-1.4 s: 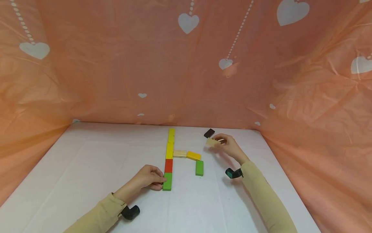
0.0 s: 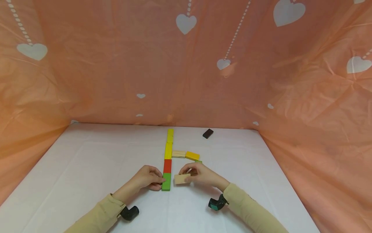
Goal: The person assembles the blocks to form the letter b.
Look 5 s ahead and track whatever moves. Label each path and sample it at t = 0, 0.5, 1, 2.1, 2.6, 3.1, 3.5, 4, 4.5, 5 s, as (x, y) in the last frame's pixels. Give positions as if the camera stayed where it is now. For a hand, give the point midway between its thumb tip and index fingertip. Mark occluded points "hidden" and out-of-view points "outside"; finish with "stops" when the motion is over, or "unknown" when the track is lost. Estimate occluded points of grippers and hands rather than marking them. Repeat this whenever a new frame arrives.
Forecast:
right hand: (180, 178) (177, 184) (176, 184) (187, 158) (202, 133) (204, 133) (206, 132) (205, 134) stops

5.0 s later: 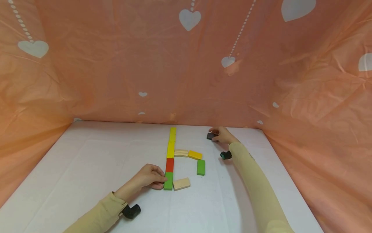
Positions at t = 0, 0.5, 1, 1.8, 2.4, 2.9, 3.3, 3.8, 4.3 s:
dark brown block: (212, 136) (212, 138) (211, 138) (208, 156) (201, 172) (200, 181) stops
right hand: (208, 136) (208, 138) (207, 136) (207, 153) (203, 168) (202, 177) (203, 179) stops

